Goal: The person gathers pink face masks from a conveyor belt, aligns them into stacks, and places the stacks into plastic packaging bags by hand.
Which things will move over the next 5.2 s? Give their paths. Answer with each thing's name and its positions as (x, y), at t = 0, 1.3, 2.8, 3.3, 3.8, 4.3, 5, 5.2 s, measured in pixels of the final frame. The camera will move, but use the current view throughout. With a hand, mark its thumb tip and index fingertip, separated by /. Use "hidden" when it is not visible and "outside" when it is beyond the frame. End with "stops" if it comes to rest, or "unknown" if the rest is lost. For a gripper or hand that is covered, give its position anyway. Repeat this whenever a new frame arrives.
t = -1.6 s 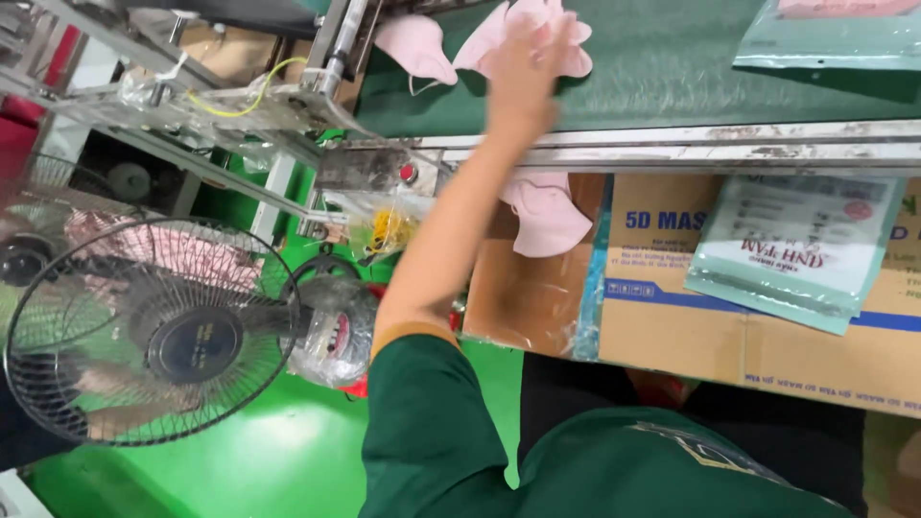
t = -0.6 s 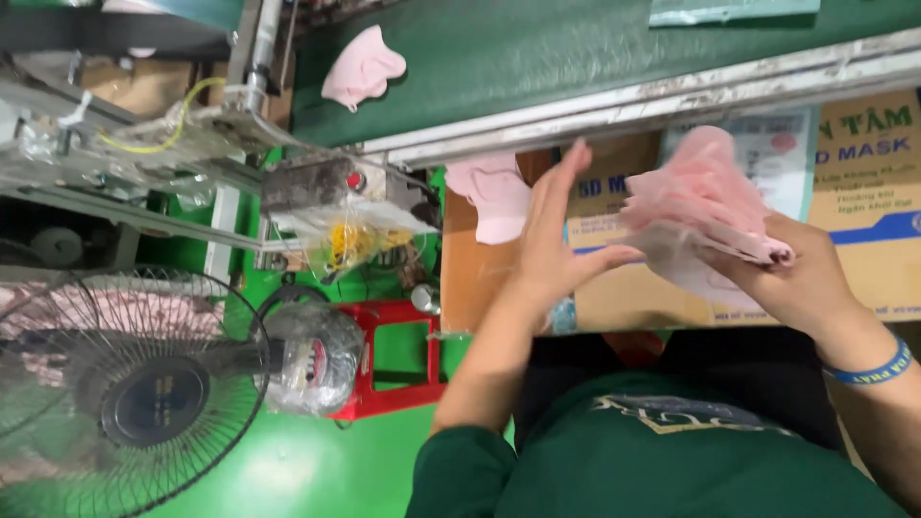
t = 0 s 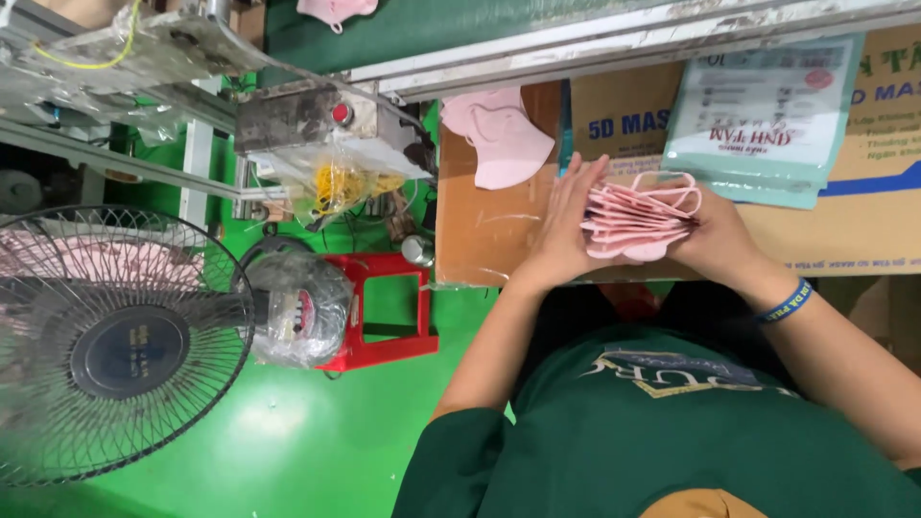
stack of pink face masks: (636, 219) (616, 289) (651, 195) (718, 283) (744, 284) (856, 315) outside outside
teal plastic mask bag: (760, 115) (760, 115) (750, 157) (727, 262) (766, 256) outside outside outside
left hand: (637, 266)/(604, 161) (599, 243)/(619, 217) (636, 223)/(653, 201) (675, 273)/(674, 256) (684, 269)/(694, 247) (687, 282)/(683, 279) (678, 164)/(669, 116) (648, 209)/(644, 172)
right hand: (638, 246)/(641, 197) (726, 222)/(715, 200) (679, 201)/(682, 156) (713, 262)/(706, 230) (749, 266)/(738, 247) (816, 273)/(810, 268) (920, 196)/outside (889, 195)/outside

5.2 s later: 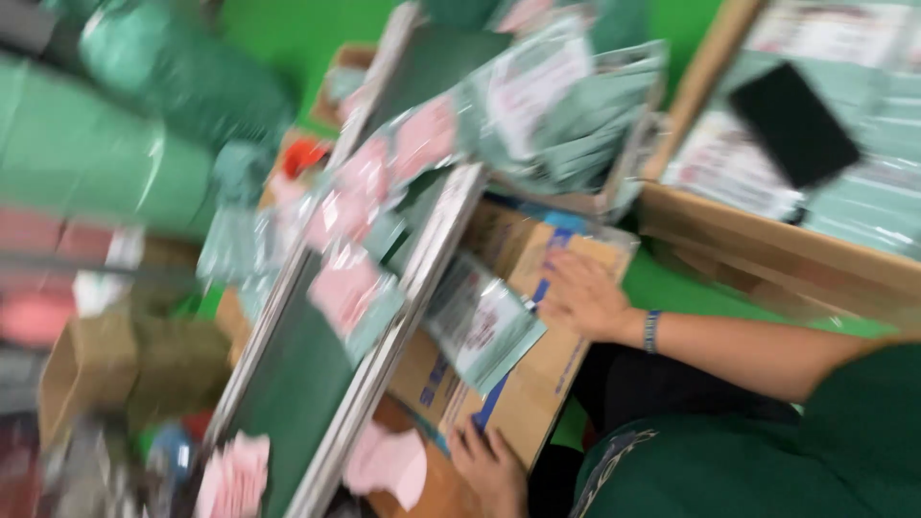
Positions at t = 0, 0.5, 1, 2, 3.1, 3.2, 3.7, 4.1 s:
stack of pink face masks: (233, 478) (233, 478) (233, 478) (417, 411) (531, 481) (532, 477) (536, 481) (570, 467)
teal plastic mask bag: (482, 324) (482, 324) (482, 324) (482, 324) (482, 324) (482, 324) (482, 324) (482, 355)
left hand: (491, 433)/(462, 420) (484, 443)/(462, 433) (317, 465)/(259, 472) (444, 455)/(426, 433) (515, 498)/(469, 475) (517, 490)/(477, 476) outside/(479, 507) (552, 481)/(522, 427)
right hand: (546, 308)/(543, 267) (542, 312)/(533, 272) (559, 299)/(558, 274) (482, 487)/(422, 427) (524, 470)/(500, 458) (520, 471)/(490, 457) (541, 466)/(504, 448) (525, 399)/(522, 391)

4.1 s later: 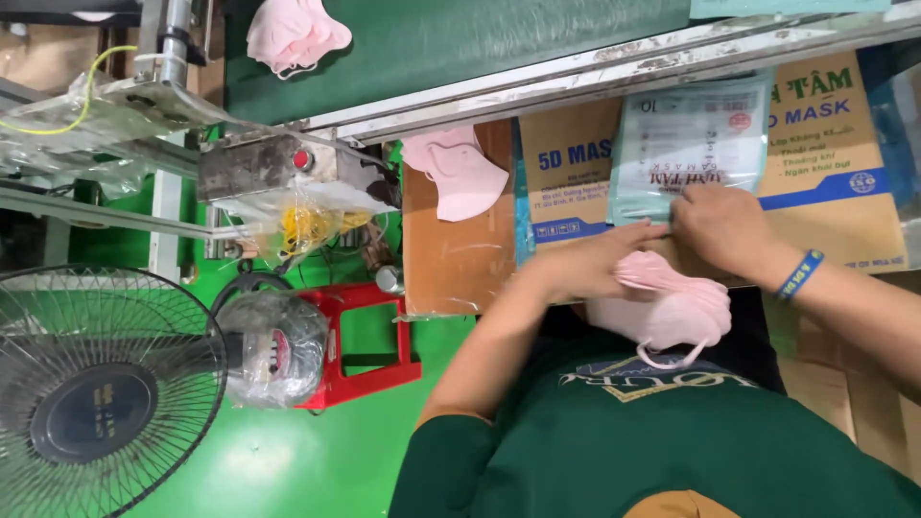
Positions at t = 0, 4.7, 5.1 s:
stack of pink face masks: (665, 305) outside outside
teal plastic mask bag: (691, 147) outside outside
stack of pink face masks: (295, 35) outside outside
left hand: (647, 299)/(659, 240) (428, 12)/outside (559, 19)/(547, 14)
right hand: (680, 223)/(687, 215) (867, 148)/(852, 150) (640, 199)/(678, 93)

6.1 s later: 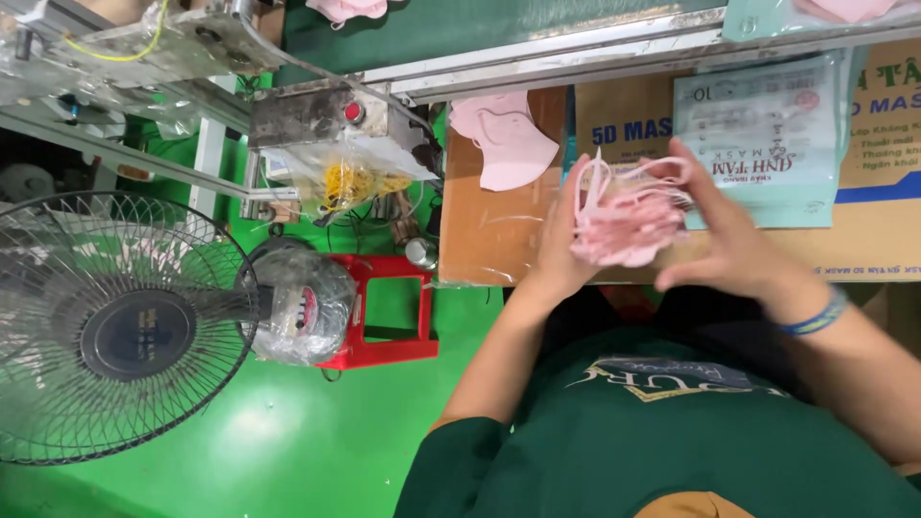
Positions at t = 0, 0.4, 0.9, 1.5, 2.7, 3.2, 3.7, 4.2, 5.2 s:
stack of pink face masks: (627, 219) (632, 234) (624, 226) (632, 240) (732, 319) (668, 238) (680, 214) (749, 293) (768, 333)
teal plastic mask bag: (758, 144) (758, 144) (758, 144) (758, 144) (782, 149) (819, 182) (765, 186) (734, 302) (772, 330)
left hand: (626, 246)/(580, 164) (621, 269)/(597, 193) (621, 267)/(592, 195) (625, 270)/(598, 207) (719, 319)/(741, 284) (646, 242)/(653, 215) (669, 257)/(682, 236) (766, 315)/(780, 253) (696, 314)/(684, 300)
right hand: (656, 274)/(674, 149) (648, 262)/(639, 205) (655, 266)/(649, 195) (645, 263)/(634, 225) (763, 207)/(770, 188) (742, 216)/(729, 194) (707, 237)/(709, 178) (721, 283)/(746, 176) (793, 286)/(784, 273)

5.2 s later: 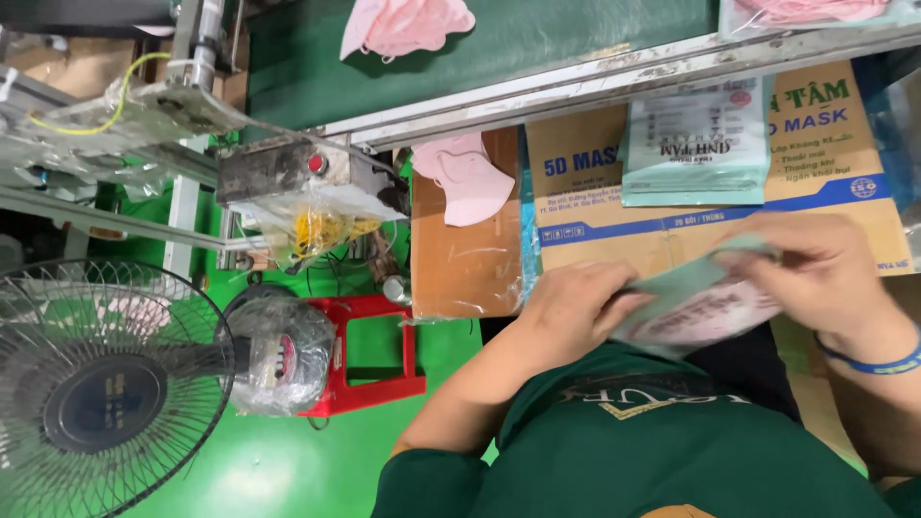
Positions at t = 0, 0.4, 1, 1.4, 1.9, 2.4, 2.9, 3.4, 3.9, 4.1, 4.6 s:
stack of pink face masks: (712, 309) (708, 296) (767, 280) (751, 271) outside outside hidden hidden hidden hidden hidden
teal plastic mask bag: (698, 299) (707, 282) (770, 252) (754, 240) outside outside outside hidden hidden hidden hidden
stack of pink face masks: (406, 24) (406, 24) (406, 24) (406, 24) (406, 24) outside (691, 151) (619, 239) (628, 248) (637, 250) (647, 233)
left hand: (643, 299)/(631, 286) (611, 289)/(619, 275) (664, 283)/(651, 257) (682, 233)/(667, 210) (563, 2)/outside outside (661, 235)/(631, 177) (607, 268)/(584, 199) (623, 269)/(601, 214) (627, 275)/(606, 211) (623, 277)/(609, 227)
right hand: (728, 264)/(719, 253) (756, 247)/(747, 233) (821, 216)/(802, 206) (806, 211)/(799, 216) unknown

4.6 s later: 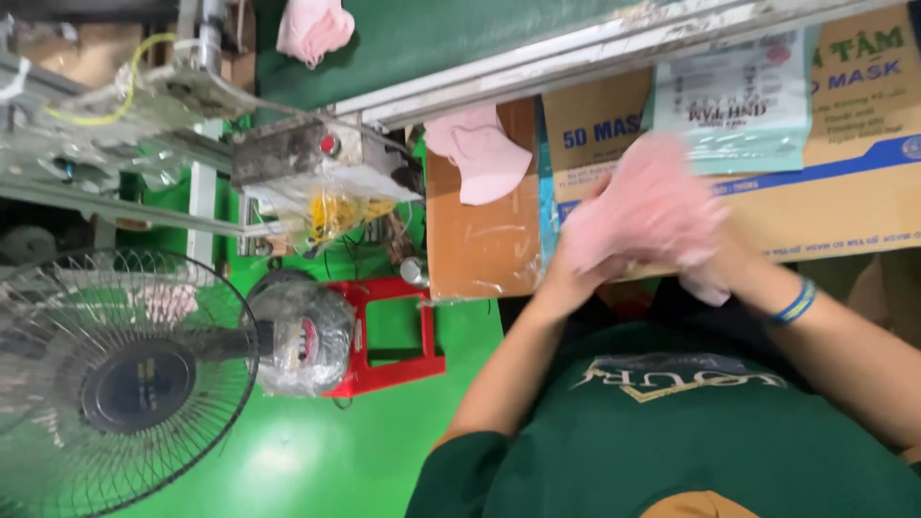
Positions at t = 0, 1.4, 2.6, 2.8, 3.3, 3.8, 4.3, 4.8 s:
stack of pink face masks: (648, 213) (627, 234) (690, 210) (699, 311) (665, 291) (699, 290) (789, 51) outside
teal plastic mask bag: (731, 98) (704, 176) (662, 222) (659, 304) (653, 284) (690, 277) (777, 38) outside
stack of pink face masks: (314, 29) (314, 29) (314, 29) (314, 29) (314, 29) (314, 29) (314, 29) outside
left hand: (624, 259)/(609, 209) (624, 228)/(626, 203) (653, 271)/(672, 231) (690, 314)/(698, 281) (627, 277)/(626, 250) (633, 284)/(629, 267) (627, 155)/(613, 104) outside
right hand: (652, 243)/(642, 207) (673, 202)/(657, 174) (622, 315)/(601, 254) (661, 289)/(630, 230) (681, 257)/(663, 247) (740, 250)/(725, 235) unknown

